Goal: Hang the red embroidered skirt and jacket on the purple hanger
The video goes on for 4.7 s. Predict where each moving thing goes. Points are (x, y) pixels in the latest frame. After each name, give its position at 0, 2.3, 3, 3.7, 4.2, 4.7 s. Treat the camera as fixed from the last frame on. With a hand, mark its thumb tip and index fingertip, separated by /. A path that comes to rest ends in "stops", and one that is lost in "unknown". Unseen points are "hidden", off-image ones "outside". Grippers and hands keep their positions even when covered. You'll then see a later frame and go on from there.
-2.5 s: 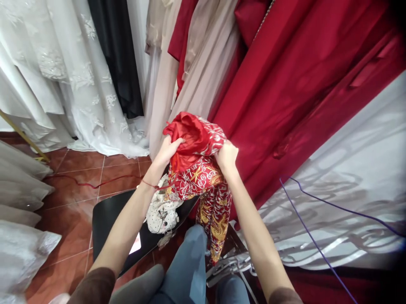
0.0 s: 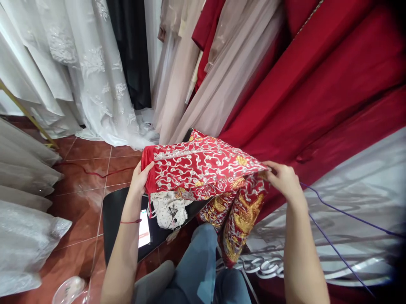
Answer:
red embroidered skirt: (213, 171) outside (287, 290) (289, 289) (306, 300) (322, 303)
purple wire hanger: (355, 236) (355, 236) (355, 236) (355, 236) (355, 236) (376, 255)
left hand: (155, 162)/(152, 159) (319, 231)/(300, 223) (286, 213)/(278, 217) (280, 196)/(267, 197) (280, 200)/(275, 201) (297, 202)/(280, 197)
right hand: (262, 168)/(257, 164) outside outside outside outside unknown

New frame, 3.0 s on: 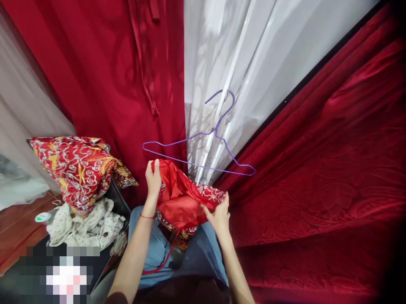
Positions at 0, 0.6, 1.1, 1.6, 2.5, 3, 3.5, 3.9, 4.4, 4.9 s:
red embroidered skirt: (184, 205) (187, 203) (198, 200) (200, 194) (197, 203) (212, 213) (203, 207) (197, 212) (192, 212) (193, 209)
purple wire hanger: (206, 148) (206, 148) (206, 148) (211, 147) (206, 152) (203, 148) (197, 149) (196, 150) (194, 150) (194, 147)
left hand: (157, 160)/(160, 166) (155, 149)/(155, 155) (163, 151)/(163, 154) (161, 147)/(157, 149) (169, 159)/(167, 158) (235, 173)/(227, 173) (228, 167)/(230, 165) (234, 174)/(234, 162) (171, 186)/(166, 179) (162, 207)/(160, 194)
right hand: (209, 203)/(226, 192) (217, 205)/(219, 206) (245, 177)/(243, 179) unknown

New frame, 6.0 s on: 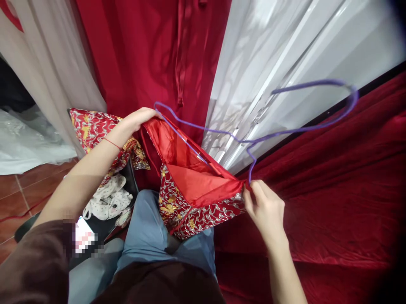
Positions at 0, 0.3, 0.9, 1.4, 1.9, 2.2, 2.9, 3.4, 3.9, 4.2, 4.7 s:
red embroidered skirt: (190, 186) (188, 187) (192, 194) (211, 200) (217, 201) (213, 201) (209, 198) (205, 200) (199, 196) (202, 186) (214, 192)
purple wire hanger: (232, 148) (217, 155) (216, 165) (245, 147) (238, 143) (224, 146) (227, 148) (230, 144) (232, 150) (229, 149) (227, 146)
left hand: (163, 117)/(163, 118) (159, 118)/(159, 119) (162, 121)/(165, 116) (195, 130)/(191, 124) (194, 126)/(190, 120) (179, 131)/(176, 125) (181, 144)/(178, 138) (180, 145)/(175, 138) (170, 139)/(172, 133) (167, 123)/(170, 132) (180, 129)/(180, 135)
right hand: (247, 187)/(246, 193) (241, 190)/(240, 196) (247, 201)/(240, 200) (268, 189)/(266, 193) (263, 185)/(261, 196) (252, 184)/(253, 196) (258, 183)/(258, 180) (257, 183)/(257, 180) (249, 187)/(246, 179) (265, 174)/(263, 175) (260, 165)/(255, 166)

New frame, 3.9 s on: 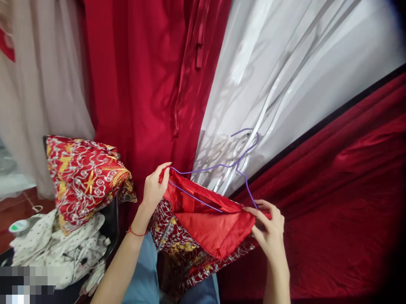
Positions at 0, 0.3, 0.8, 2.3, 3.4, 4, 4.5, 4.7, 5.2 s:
red embroidered skirt: (203, 234) (205, 220) (219, 226) (213, 221) (212, 217) (212, 215) (210, 213) stops
purple wire hanger: (225, 177) (222, 174) (227, 174) (233, 172) stops
left hand: (168, 169)/(170, 162) (165, 153)/(166, 161) (179, 159)/(177, 164) (175, 168)/(175, 169) (181, 184)/(175, 170) (180, 191)/(173, 173) (171, 229)/(168, 224) (175, 235)/(173, 231) (174, 233)/(174, 237)
right hand: (250, 216)/(245, 208) (262, 202)/(259, 203) (257, 194)/(252, 194) (186, 182)/(184, 176) (179, 223)/(181, 226) (180, 216)/(181, 217) (179, 228)/(176, 234) (178, 235)/(176, 241) (178, 237)/(175, 239)

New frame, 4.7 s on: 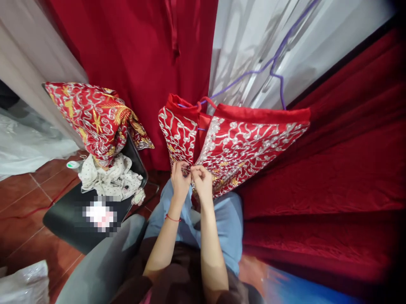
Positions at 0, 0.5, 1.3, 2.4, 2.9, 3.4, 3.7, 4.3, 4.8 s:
left hand: (191, 170)/(189, 167) (191, 169)/(191, 172) (195, 169)/(195, 173) (184, 77)/(184, 90) (186, 69)/(181, 83) (192, 80)/(182, 94) (189, 79)/(183, 94) (188, 79)/(183, 96) unknown
right hand: (192, 168)/(191, 173) (191, 168)/(190, 171) (196, 146)/(193, 148) (317, 127)/(293, 144) (337, 110)/(331, 133) (304, 114)/(321, 136) (305, 114)/(317, 137) (311, 113)/(319, 137) (338, 109)/(323, 128)

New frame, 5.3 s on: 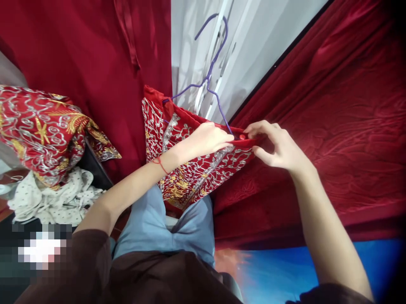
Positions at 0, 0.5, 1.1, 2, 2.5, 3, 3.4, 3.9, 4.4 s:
left hand: (231, 143)/(224, 144) (232, 153)/(236, 144) (246, 166)/(241, 159) (185, 129)/(181, 125) (172, 95)/(164, 92) (159, 101)/(154, 114) (155, 113)/(151, 110) (154, 170)/(141, 162) (167, 171)/(165, 171)
right hand: (251, 147)/(245, 135) (243, 153)/(242, 153) (243, 153)/(239, 152) (231, 152)/(234, 153) (241, 129)/(243, 129) (161, 149)/(162, 155) (165, 148)/(166, 153) (167, 157)/(168, 162) (167, 168)/(168, 170)

